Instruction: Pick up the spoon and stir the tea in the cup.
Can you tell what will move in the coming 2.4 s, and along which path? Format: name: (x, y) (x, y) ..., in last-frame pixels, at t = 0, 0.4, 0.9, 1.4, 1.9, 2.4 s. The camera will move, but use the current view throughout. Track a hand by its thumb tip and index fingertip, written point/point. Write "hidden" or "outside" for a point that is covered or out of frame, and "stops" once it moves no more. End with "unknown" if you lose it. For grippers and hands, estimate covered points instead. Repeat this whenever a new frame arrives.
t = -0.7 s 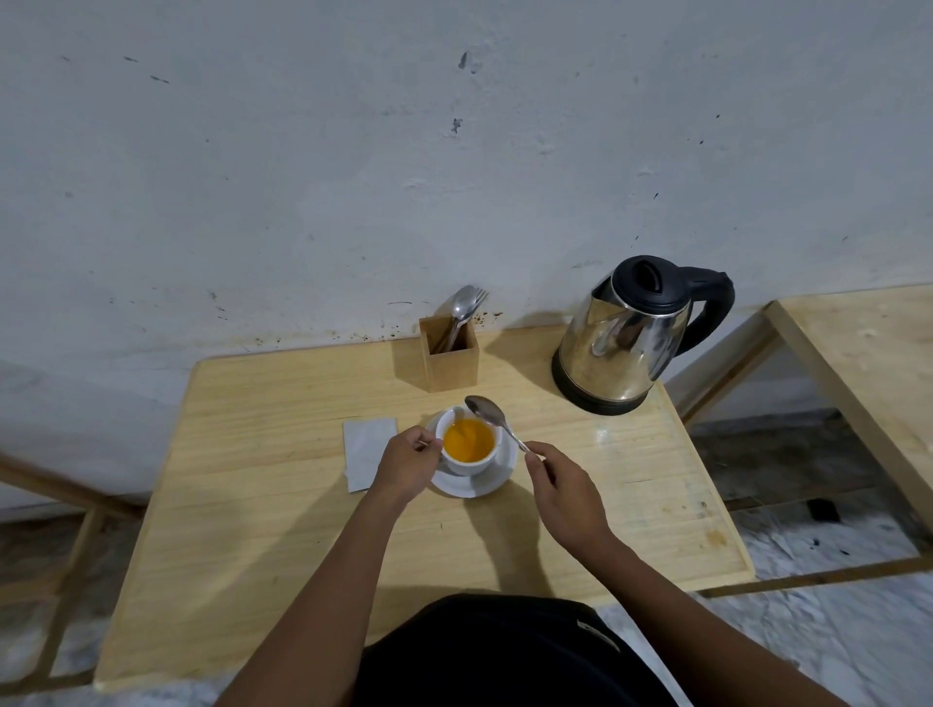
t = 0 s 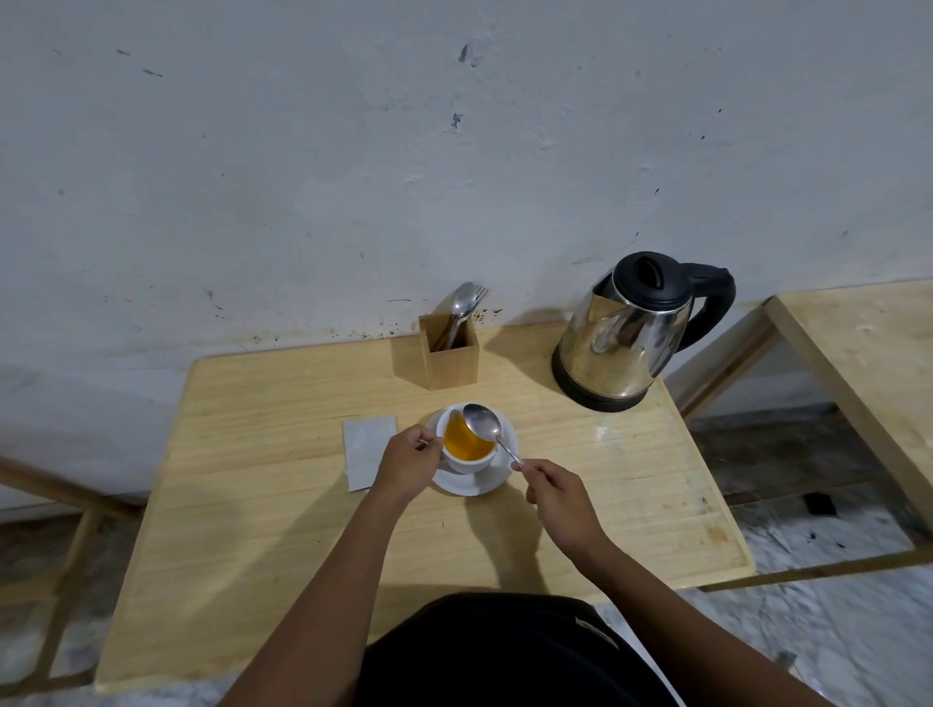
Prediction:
metal spoon: (497, 439) (555, 416) (540, 425) stops
right hand: (528, 466)/(510, 468) (567, 453)/(552, 455) (554, 451)/(546, 460) (550, 452)/(547, 465) (550, 458)/(549, 458) (549, 452)/(553, 444)

